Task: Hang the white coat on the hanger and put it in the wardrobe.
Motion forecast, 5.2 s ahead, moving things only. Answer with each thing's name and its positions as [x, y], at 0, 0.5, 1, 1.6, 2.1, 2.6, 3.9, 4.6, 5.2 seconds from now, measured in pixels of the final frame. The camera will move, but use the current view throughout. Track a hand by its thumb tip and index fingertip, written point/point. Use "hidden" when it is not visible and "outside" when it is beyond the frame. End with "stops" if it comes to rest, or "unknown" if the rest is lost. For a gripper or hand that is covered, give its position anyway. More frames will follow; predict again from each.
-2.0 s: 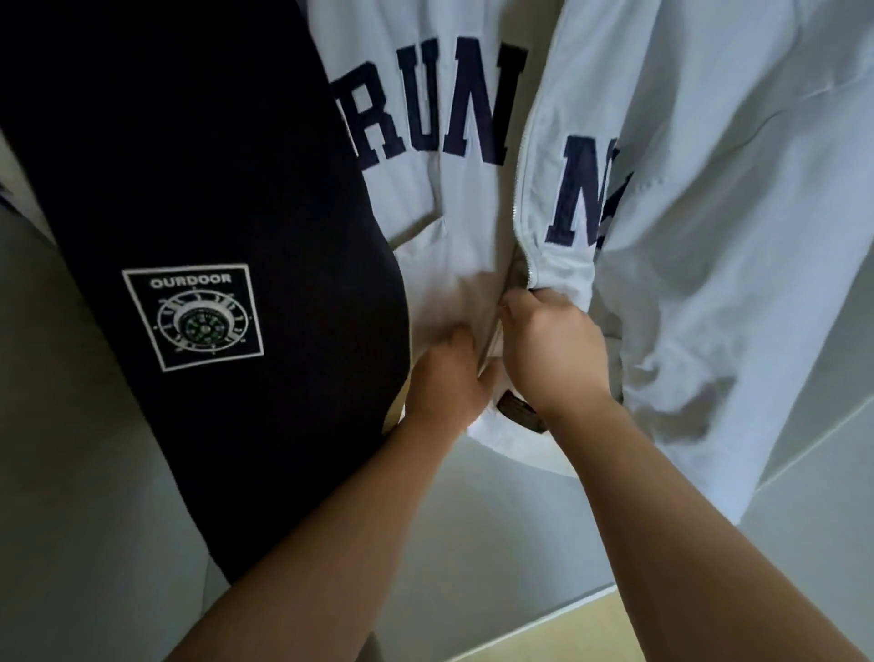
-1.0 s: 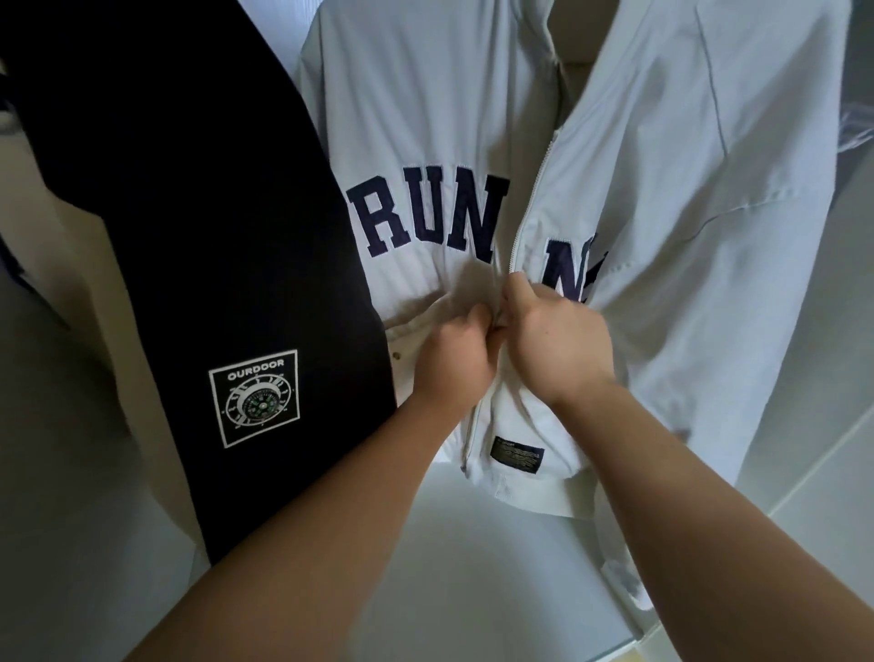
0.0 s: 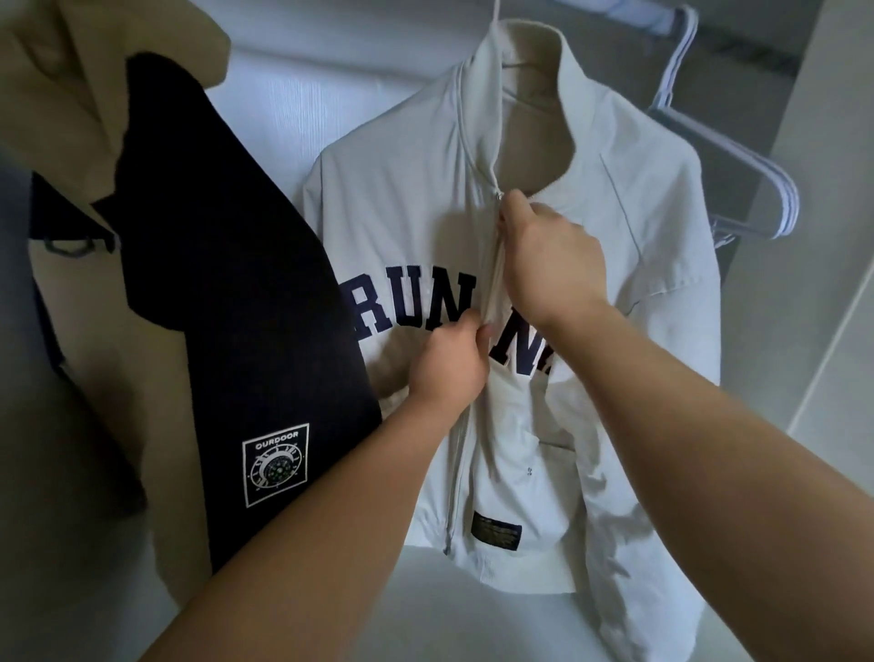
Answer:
white RUNNER jacket: [498, 341] [486, 337] [492, 314] [559, 172] [811, 136] outside hidden outside outside
pink hanger: [498, 34] [498, 34] [498, 34] [555, 31] [614, 28] outside outside outside outside
left hand: [486, 326]/[473, 340] [442, 331]/[452, 332] [459, 178]/[459, 201] [454, 72]/[457, 75] [566, 86]/[554, 43] outside outside outside outside
right hand: [540, 243]/[521, 227] [504, 201]/[518, 200] [611, 156]/[627, 146] [590, 43]/[580, 34] outside/[788, 1] outside outside outside outside

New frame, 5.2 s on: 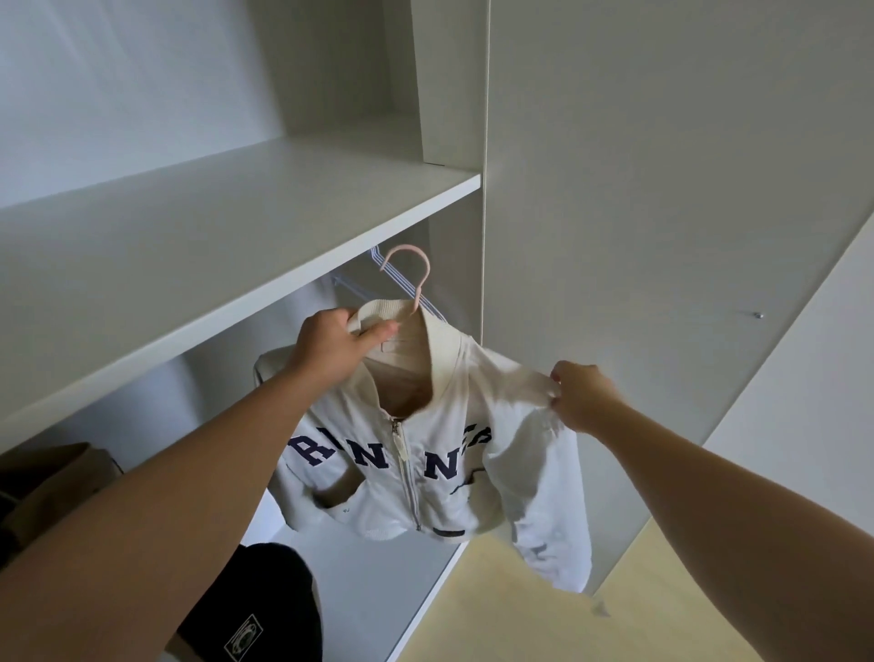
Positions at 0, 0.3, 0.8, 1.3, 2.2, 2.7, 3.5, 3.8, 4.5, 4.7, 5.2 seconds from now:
white RUNNER jacket: [423, 464] [431, 461] [429, 480] [439, 478] [447, 494] [460, 510] [489, 498] [495, 491] [499, 491] [504, 504] [483, 494]
pink hanger: [418, 293] [406, 297] [419, 298] [421, 314] [443, 318] [466, 330] [479, 316] [492, 315] [477, 338] [465, 341] [470, 329]
left hand: [393, 319]/[361, 343] [385, 317]/[342, 354] [401, 312]/[362, 357] [400, 326]/[356, 363] [424, 332]/[386, 360] [444, 340]/[417, 372] [401, 403]/[383, 380] [425, 373]/[403, 377] [432, 378]/[423, 387] [435, 382]/[420, 398] [432, 361]/[428, 375]
right hand: [561, 399]/[558, 382] [589, 355]/[566, 347] [581, 405]/[574, 380] [618, 403]/[598, 398] [522, 355]/[513, 353] [468, 385]/[476, 356] [493, 348]/[496, 348] [502, 351]/[497, 342] [496, 345]/[506, 366] [477, 367]/[495, 380] [486, 360]/[512, 373]

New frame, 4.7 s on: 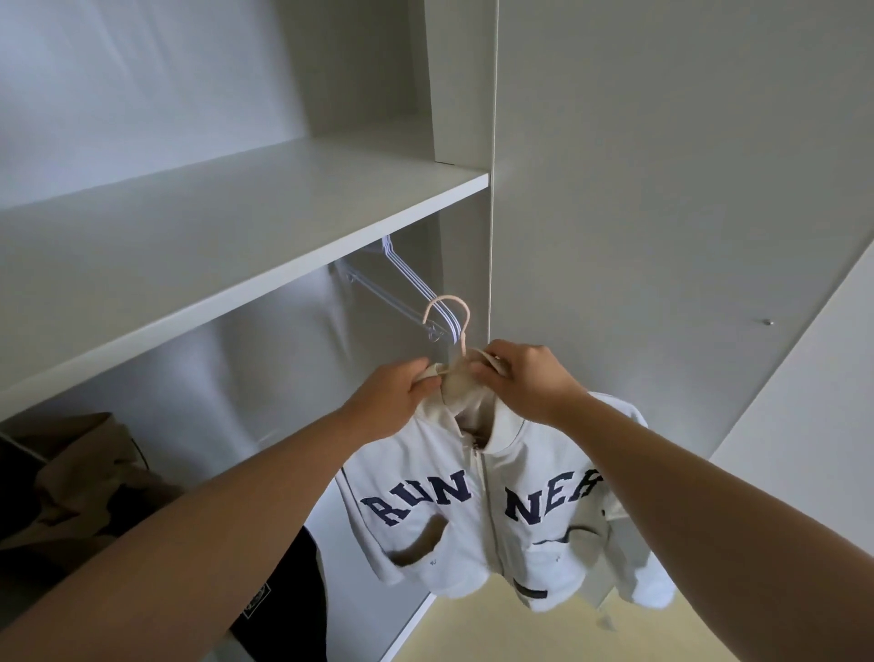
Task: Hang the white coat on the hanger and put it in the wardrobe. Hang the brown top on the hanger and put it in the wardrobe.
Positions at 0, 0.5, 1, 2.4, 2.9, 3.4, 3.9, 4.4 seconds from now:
white RUNNER jacket: [489, 498] [462, 487] [430, 513] [273, 501] [292, 495] [242, 445] stops
pink hanger: [463, 337] [469, 326] [365, 354] hidden hidden hidden hidden hidden
left hand: [433, 377]/[416, 391] [430, 355]/[426, 368] [373, 368]/[381, 378] [92, 336]/[109, 355] [152, 355]/[145, 364] [420, 338]/[427, 347] [434, 293]/[431, 312] [426, 289]/[426, 299]
right hand: [473, 362]/[490, 377] [483, 357]/[508, 371] [414, 406]/[416, 414] [257, 434]/[247, 422] [281, 412]/[295, 430] [469, 375]/[458, 393] [471, 338]/[460, 354] [472, 327]/[466, 345]

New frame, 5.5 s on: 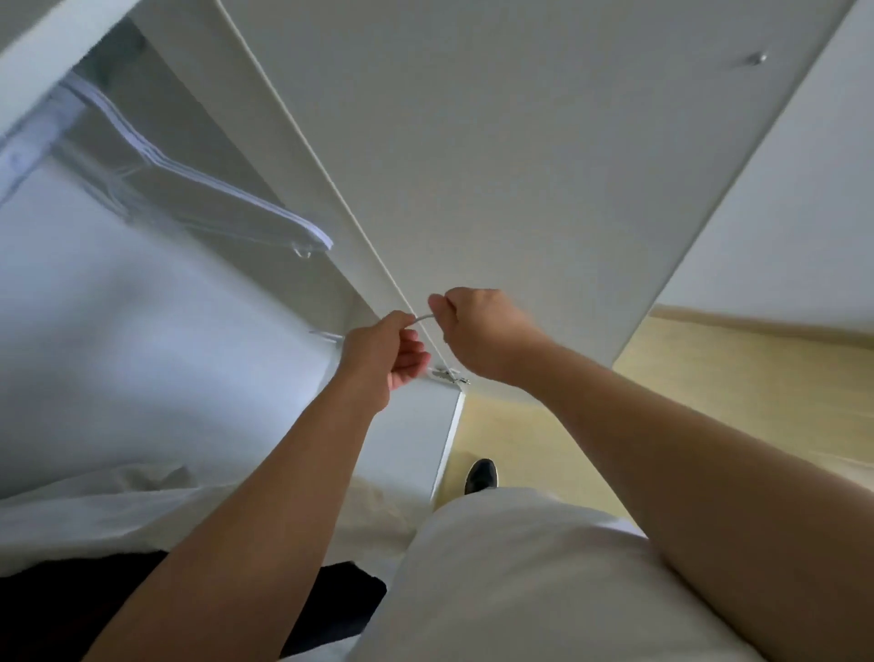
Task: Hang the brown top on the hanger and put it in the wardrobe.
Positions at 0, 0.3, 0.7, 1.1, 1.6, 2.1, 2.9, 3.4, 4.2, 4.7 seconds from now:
white wire hanger: [421, 322] [568, 371] outside outside outside outside outside outside outside hidden
left hand: [416, 323]/[412, 339] [587, 379]/[582, 391] outside outside outside outside outside outside outside unknown
right hand: [434, 294]/[454, 331] [593, 341]/[613, 385] outside unknown

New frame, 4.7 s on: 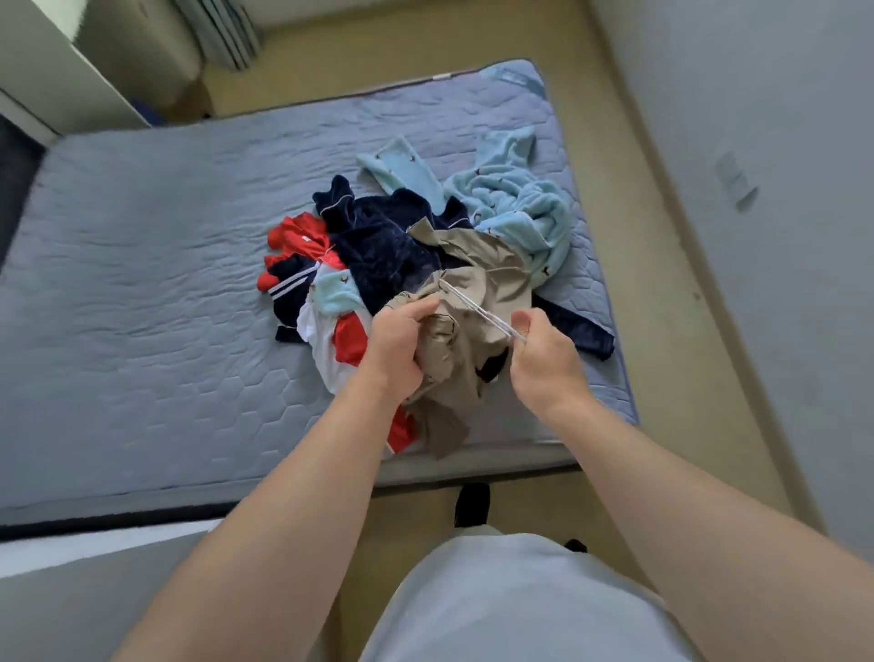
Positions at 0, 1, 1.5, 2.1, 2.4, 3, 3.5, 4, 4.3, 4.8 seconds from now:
white wire hanger: [489, 317] [781, 128] [778, 84] [785, 193] [814, 201] [751, 299] [639, 262] [740, 96] [790, 117] [789, 161]
brown top: [462, 321] [497, 308] [521, 310] [548, 311] [546, 318] [499, 358] [529, 339] [562, 308] [572, 316] [551, 336]
left hand: [442, 306]/[453, 300] [470, 251]/[451, 174] [540, 228]/[489, 203] [608, 66]/[602, 104] [611, 81]/[638, 117] [526, 151]/[540, 199] [600, 180]/[613, 117] [523, 220]/[517, 257] [535, 283]/[482, 163] [591, 174]/[585, 224]
right hand: [520, 329]/[506, 321] [654, 155]/[670, 210] [673, 177]/[711, 217] [657, 271]/[683, 283] [742, 295]/[713, 291] [668, 293]/[666, 279] [647, 294]/[634, 305] [734, 116]/[749, 177] [766, 132]/[787, 187] [727, 205]/[755, 231]

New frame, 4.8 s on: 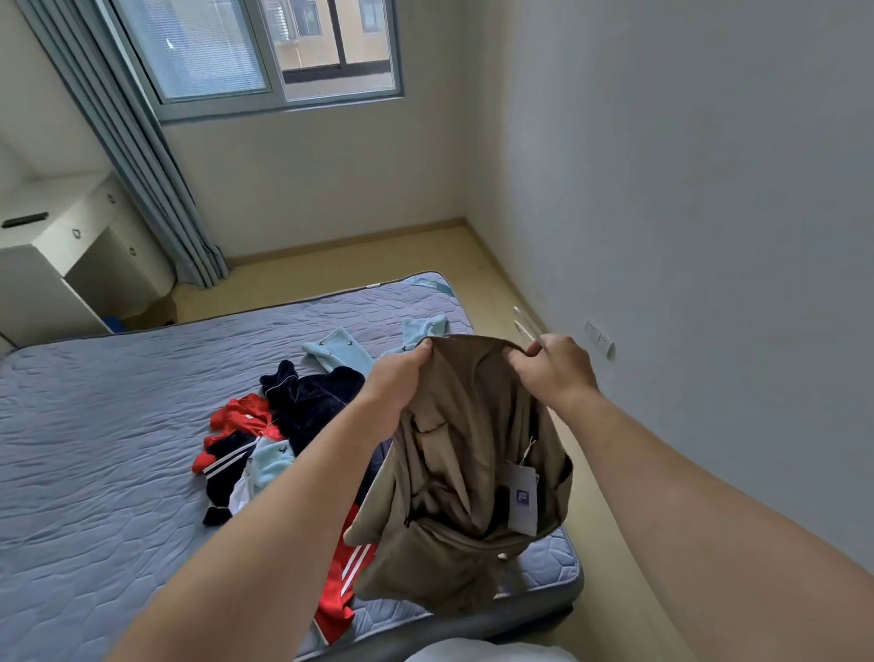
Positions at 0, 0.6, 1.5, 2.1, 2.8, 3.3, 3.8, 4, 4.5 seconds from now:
white wire hanger: [529, 328] [441, 363] [405, 307] [434, 309] [381, 342] [405, 311] [379, 367] [363, 374] [359, 359]
brown top: [462, 471] [416, 499] [361, 429] [337, 456] [355, 413] [348, 459] [353, 408] [349, 385] [349, 427]
left hand: [428, 342]/[435, 371] [386, 399]/[394, 386] [270, 282]/[304, 242] [263, 308]/[268, 333] [317, 234]/[319, 259] [270, 277]/[271, 296] [287, 242]/[306, 246] [279, 227]/[306, 225] [200, 252]/[208, 265]
right hand: [509, 352]/[527, 365] [523, 329]/[511, 352] [478, 303]/[473, 327] [501, 316]/[497, 332] [455, 312]/[451, 335] [478, 305]/[475, 320] [470, 332]/[466, 354] [459, 333]/[456, 360] [416, 326]/[425, 341]

